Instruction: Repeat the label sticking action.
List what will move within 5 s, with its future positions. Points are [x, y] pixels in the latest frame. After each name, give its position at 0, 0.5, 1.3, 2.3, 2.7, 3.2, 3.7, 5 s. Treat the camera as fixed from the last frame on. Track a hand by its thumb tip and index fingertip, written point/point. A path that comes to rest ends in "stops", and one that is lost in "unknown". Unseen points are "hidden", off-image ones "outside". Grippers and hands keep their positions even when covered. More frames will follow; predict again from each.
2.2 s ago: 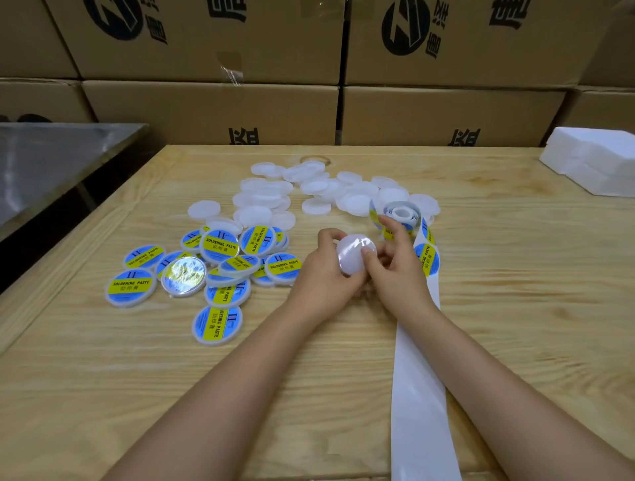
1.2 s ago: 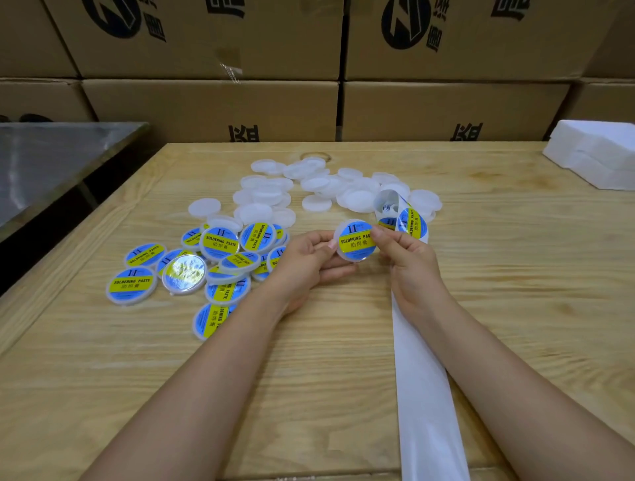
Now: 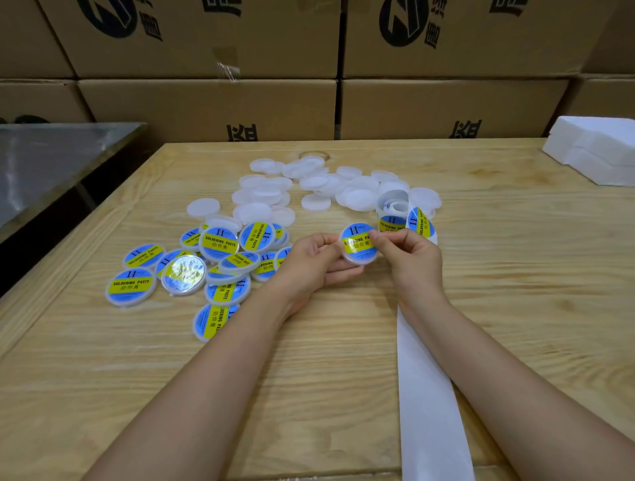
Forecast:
white plastic disc: [359, 243] [361, 245] [353, 238] [252, 239] [214, 240] stops
round blue and yellow label: [359, 243] [361, 245] [353, 238] [252, 239] [214, 240] stops
left hand: [346, 243]/[355, 243] [348, 243]/[353, 245] [333, 233]/[344, 228] [199, 230]/[197, 208] [349, 230]/[340, 199] [366, 215]/[360, 183] [348, 217]/[356, 201] [402, 318]/[405, 310]
right hand: [371, 232]/[376, 239] [372, 234]/[376, 237] [349, 246]/[359, 227] [390, 231]/[379, 225] [389, 232]/[380, 226] [389, 232]/[379, 227] [389, 232]/[378, 227] [431, 226]/[416, 220]

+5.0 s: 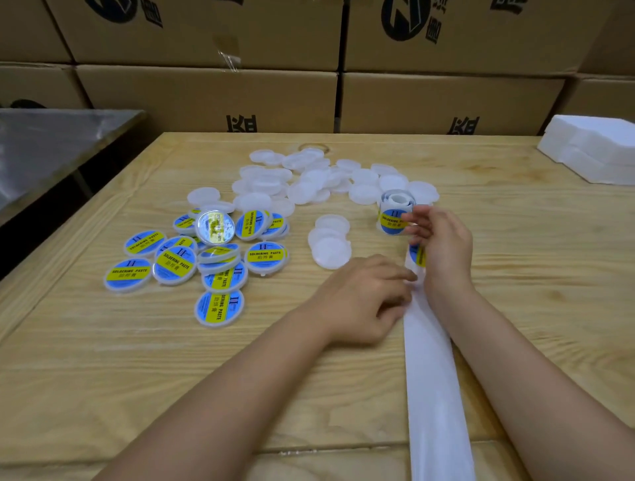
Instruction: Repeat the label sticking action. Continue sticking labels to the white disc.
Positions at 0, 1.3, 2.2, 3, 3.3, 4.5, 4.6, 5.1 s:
white plastic disc: [331, 252] [331, 252] [331, 252] [330, 249] [334, 247] [349, 239] stops
round blue and yellow label: hidden [401, 281] [408, 257] [354, 189] [345, 195] [357, 234] [355, 237] [353, 240]
left hand: [398, 305]/[401, 297] [398, 300]/[392, 239] [394, 304]/[396, 249] [336, 262]/[327, 221] [336, 245]/[328, 225] [330, 227]/[339, 231] stops
right hand: [429, 216]/[413, 211] [397, 276]/[404, 266] [416, 245]/[419, 251] [368, 241]/[361, 201] [355, 259]/[340, 205] [368, 230]/[366, 235] [366, 232]/[365, 238] [363, 233]/[362, 240]

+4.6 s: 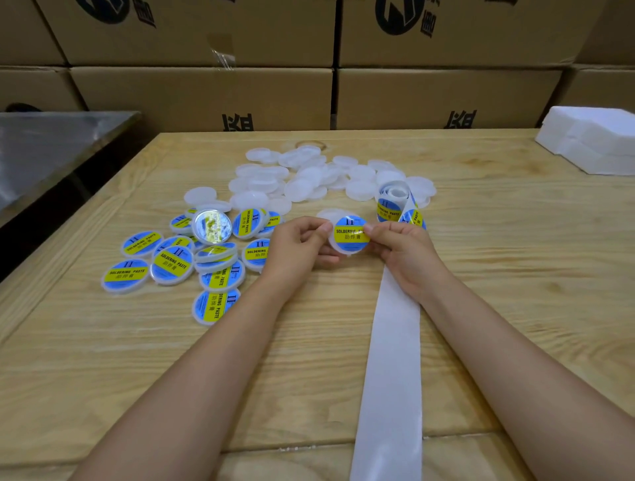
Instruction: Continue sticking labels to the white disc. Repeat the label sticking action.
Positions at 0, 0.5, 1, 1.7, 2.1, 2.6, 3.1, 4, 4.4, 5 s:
white plastic disc: [346, 235] [348, 237] [349, 236] [350, 236] [362, 239] [342, 229] [318, 220] [247, 235] stops
round blue and yellow label: [351, 233] [350, 237] [349, 236] [350, 236] [362, 239] [342, 229] [318, 220] [247, 235] stops
label roll with trailing backing strip: [394, 201] [394, 201] [394, 201] [394, 201] [394, 201] [394, 201] [394, 201] [396, 205] [380, 201] [379, 200]
left hand: [328, 224]/[336, 228] [329, 225]/[336, 228] [332, 228]/[338, 232] [335, 226]/[339, 232] [342, 232]/[348, 236] [324, 214]/[334, 219] [300, 212]/[315, 188] [395, 288]/[410, 268] [372, 283]/[376, 276] [369, 281]/[384, 240]
right hand: [363, 228]/[362, 234] [360, 230]/[359, 236] [359, 230]/[358, 238] [360, 227]/[372, 195] [357, 221]/[367, 223] [360, 227]/[358, 213] [374, 220]/[383, 192] [428, 218]/[420, 206] [391, 240]/[397, 229] [382, 250]/[392, 239]

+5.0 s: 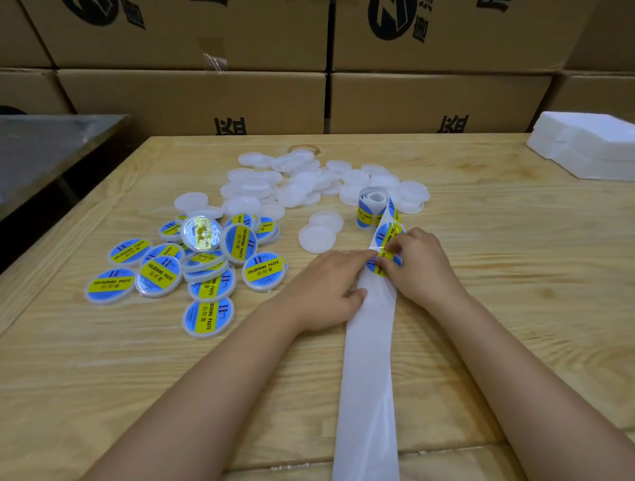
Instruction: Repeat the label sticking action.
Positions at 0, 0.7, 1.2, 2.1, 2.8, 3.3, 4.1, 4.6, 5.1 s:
white plastic disc: [317, 238] [317, 238] [317, 238] [327, 235] [344, 246] [340, 236] [348, 240] stops
round blue and yellow label: [381, 262] [376, 262] [368, 230] [368, 212] [376, 190] [365, 209] [349, 239] stops
left hand: [363, 288]/[378, 247] [366, 291]/[375, 236] [370, 290]/[375, 258] [322, 234]/[322, 233] [322, 227]/[335, 224] [319, 228]/[326, 226] [330, 228]/[336, 229] [331, 231]/[335, 234] [334, 231]/[338, 232]
right hand: [376, 256]/[386, 245] [384, 248]/[388, 250] [388, 226]/[380, 234] [380, 217]/[382, 215] [359, 238]/[374, 203] [372, 223]/[378, 214] [363, 233]/[365, 237] [356, 237]/[361, 241] [359, 230]/[363, 217]

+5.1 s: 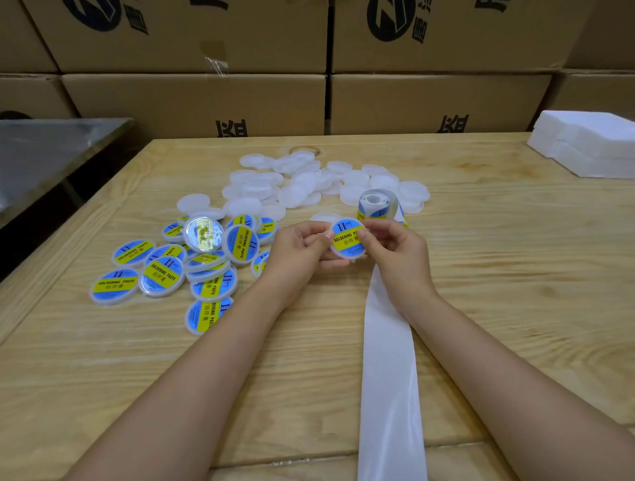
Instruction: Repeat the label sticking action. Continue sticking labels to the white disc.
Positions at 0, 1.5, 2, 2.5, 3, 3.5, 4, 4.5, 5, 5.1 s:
white plastic disc: [348, 239] [274, 235] [277, 250] stops
round blue and yellow label: [348, 239] [280, 234] [277, 250] stops
round blue and yellow label: hidden hidden hidden hidden [388, 284] [378, 270] [380, 274] [383, 275] [362, 210] [367, 217]
left hand: [334, 231]/[338, 231] [259, 238]/[267, 209] [328, 245]/[353, 229] [398, 307]/[403, 305] [389, 300]/[396, 277] [375, 279]/[374, 228] [366, 271]/[371, 230] [396, 288]/[375, 230] [400, 289]/[378, 243] [400, 291]/[377, 236]
right hand: [359, 230]/[362, 216] [408, 221]/[399, 219] [408, 224]/[397, 222] [392, 216]/[375, 230] [399, 214]/[390, 192] [374, 266]/[376, 258] [376, 261]/[379, 257] [378, 262]/[392, 272] [371, 211]/[370, 214] [375, 215]/[374, 218]

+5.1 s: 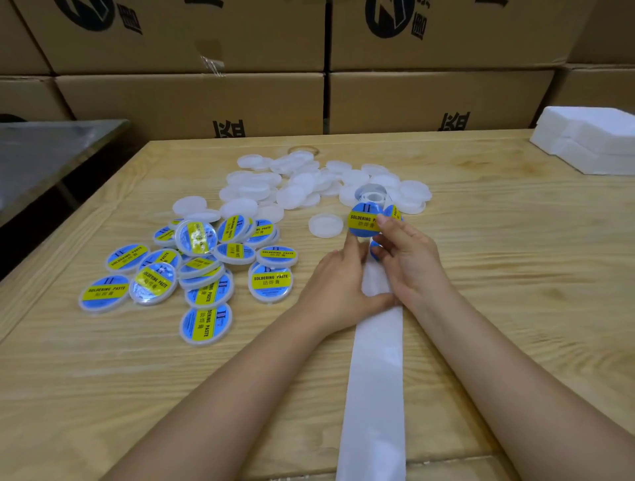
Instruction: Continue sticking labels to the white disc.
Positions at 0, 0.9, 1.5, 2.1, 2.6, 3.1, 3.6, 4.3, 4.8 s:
white plastic disc: [326, 225] [350, 246] [345, 243] [344, 251] [333, 240] [345, 245] [346, 246] [345, 244] [356, 247]
round blue and yellow label: [367, 219] [353, 199] [368, 196] [367, 183] [353, 231] [346, 244] [345, 246] [345, 245] [356, 248]
left hand: [402, 296]/[378, 238] [332, 241]/[335, 242] [320, 237]/[335, 229] [329, 233]/[348, 236] [317, 230]/[332, 230] [331, 235]/[347, 238] [331, 232]/[343, 236] [332, 237]/[349, 239] [345, 238]/[351, 237]
right hand: [376, 217]/[374, 220] [365, 253]/[356, 209] [361, 235]/[374, 201] [360, 236]/[373, 194] [371, 229]/[365, 231] [361, 235]/[356, 243] [353, 238]/[357, 245] [355, 238]/[358, 216] [344, 235]/[365, 236]

